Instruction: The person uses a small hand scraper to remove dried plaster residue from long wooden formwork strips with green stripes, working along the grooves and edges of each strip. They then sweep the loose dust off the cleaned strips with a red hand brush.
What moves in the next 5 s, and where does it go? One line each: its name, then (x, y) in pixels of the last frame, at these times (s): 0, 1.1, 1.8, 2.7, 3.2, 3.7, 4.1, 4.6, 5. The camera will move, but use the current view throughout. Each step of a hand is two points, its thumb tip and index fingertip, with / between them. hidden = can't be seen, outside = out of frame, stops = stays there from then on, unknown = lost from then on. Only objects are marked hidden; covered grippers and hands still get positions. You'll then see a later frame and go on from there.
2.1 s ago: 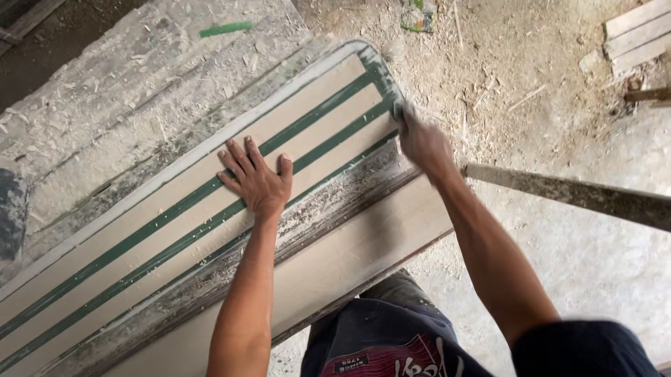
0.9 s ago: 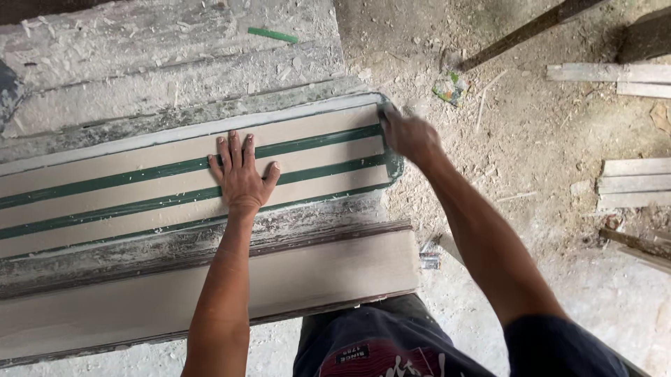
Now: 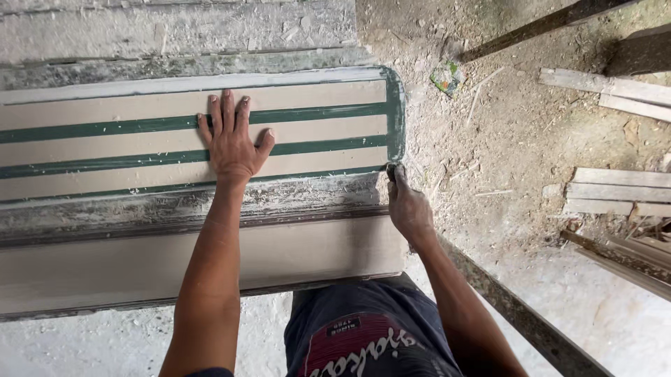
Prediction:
small hand scraper with red handle: (393, 175) (414, 133) (397, 173) (287, 151) (306, 149) (238, 156) (52, 150) (88, 147) (53, 157)
left hand: (269, 130)/(244, 99) (264, 134)/(239, 103) (262, 125)/(240, 96) (167, 219)/(129, 228) (175, 213)/(131, 224) (129, 215)/(83, 226) (91, 213)/(50, 227) (82, 214)/(54, 222) (87, 213)/(56, 220)
right hand: (392, 176)/(400, 152) (415, 127)/(403, 124) (401, 180)/(379, 169) (299, 162)/(275, 151) (315, 167)/(293, 151) (239, 169)/(222, 156) (56, 158)/(42, 145) (100, 162)/(84, 146) (58, 171)/(46, 154)

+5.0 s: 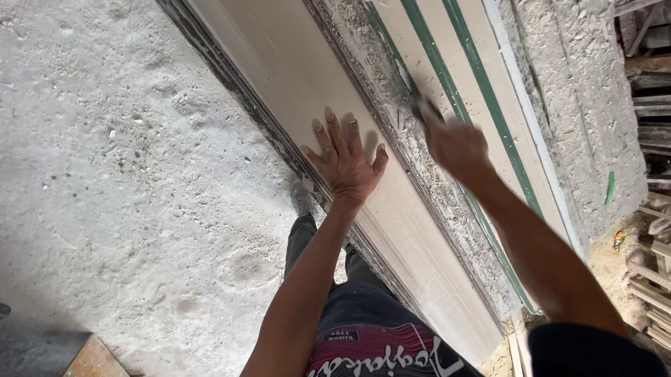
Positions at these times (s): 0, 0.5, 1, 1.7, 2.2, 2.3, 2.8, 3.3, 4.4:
small hand scraper with red handle: (430, 111) (432, 115) (523, 317) (541, 259) (537, 217) (539, 207) (526, 195) (543, 222) (528, 167)
left hand: (381, 149)/(350, 120) (377, 145)/(347, 116) (369, 144)/(336, 116) (498, 252)/(482, 204) (496, 251)/(484, 200) (500, 245)/(483, 196) (507, 236)/(480, 194) (509, 236)/(479, 193) (515, 238)/(487, 193)
right hand: (422, 121)/(420, 96) (430, 123)/(425, 106) (517, 324)/(522, 309) (534, 266)/(537, 260) (543, 224)/(539, 218) (539, 207)/(536, 202) (532, 197)/(529, 185) (545, 229)/(539, 210) (531, 171)/(523, 163)

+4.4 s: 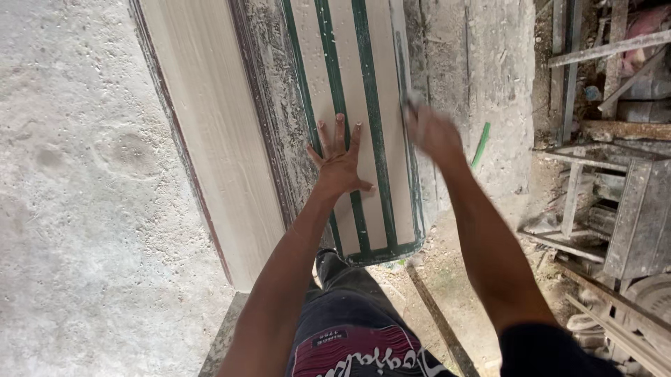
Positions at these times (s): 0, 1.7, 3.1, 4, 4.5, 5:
small hand scraper with red handle: (410, 108) (423, 296) (423, 182) (422, 99) (400, 22) (380, 14)
left hand: (373, 194)/(359, 123) (368, 193)/(353, 123) (379, 187)/(362, 116) (321, 192)/(351, 156) outside outside
right hand: (407, 106)/(411, 107) (419, 284)/(418, 274) (414, 181)/(419, 165) (411, 98)/(420, 101) (397, 25)/(404, 25) (376, 18)/(384, 26)

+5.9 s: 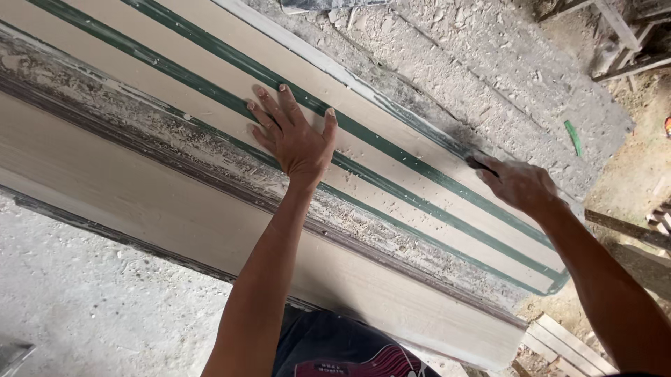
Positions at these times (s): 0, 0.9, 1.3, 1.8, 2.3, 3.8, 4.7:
small hand scraper with red handle: (482, 165) (322, 52) (412, 123) (387, 111) (325, 59) (264, 20) outside
left hand: (328, 111)/(280, 87) (250, 62)/(194, 37) (252, 59)/(195, 35) (182, 27)/(130, 1) (160, 11)/outside (159, 6)/outside outside
right hand: (471, 169)/(467, 147) (324, 60)/(339, 58) (410, 131)/(410, 124) (379, 122)/(386, 108) (324, 68)/(324, 51) (266, 27)/(266, 16) outside

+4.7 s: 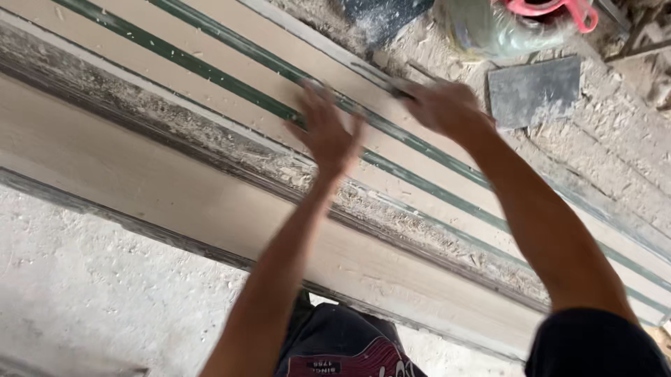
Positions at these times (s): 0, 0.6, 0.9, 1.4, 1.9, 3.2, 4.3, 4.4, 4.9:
small hand scraper with red handle: (405, 93) (428, 113) (404, 92) (524, 165) (424, 110) (354, 65) (361, 65) (292, 19) (379, 83)
left hand: (357, 109)/(315, 81) (286, 63)/(236, 42) (286, 63)/(235, 41) (277, 66)/(227, 45) (272, 66)/(221, 44) (186, 8)/outside outside outside (185, 2)/outside
right hand: (406, 104)/(403, 87) (423, 118)/(417, 100) (409, 103)/(402, 85) (526, 168)/(526, 179) (425, 120)/(422, 106) (357, 73)/(357, 58) (355, 73)/(352, 54) (301, 31)/(300, 19) (373, 87)/(371, 66)

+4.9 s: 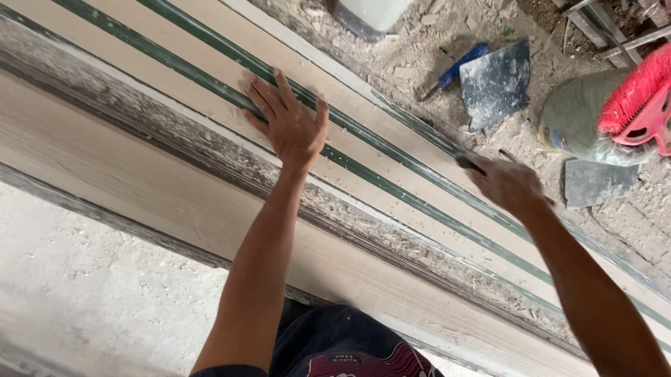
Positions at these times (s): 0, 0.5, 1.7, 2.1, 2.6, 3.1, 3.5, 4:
small hand scraper with red handle: (471, 165) (406, 117) (401, 111) (289, 38) (305, 37) (329, 68) (331, 64) outside
left hand: (319, 97)/(274, 73) (299, 90)/(259, 59) (226, 40)/(174, 14) (225, 37)/(174, 12) (240, 47)/(187, 21) outside outside outside
right hand: (466, 169)/(462, 149) (399, 127)/(401, 107) (389, 114)/(388, 90) (295, 50)/(297, 33) (305, 49)/(311, 35) (322, 73)/(332, 56) (315, 61)/(319, 37) outside

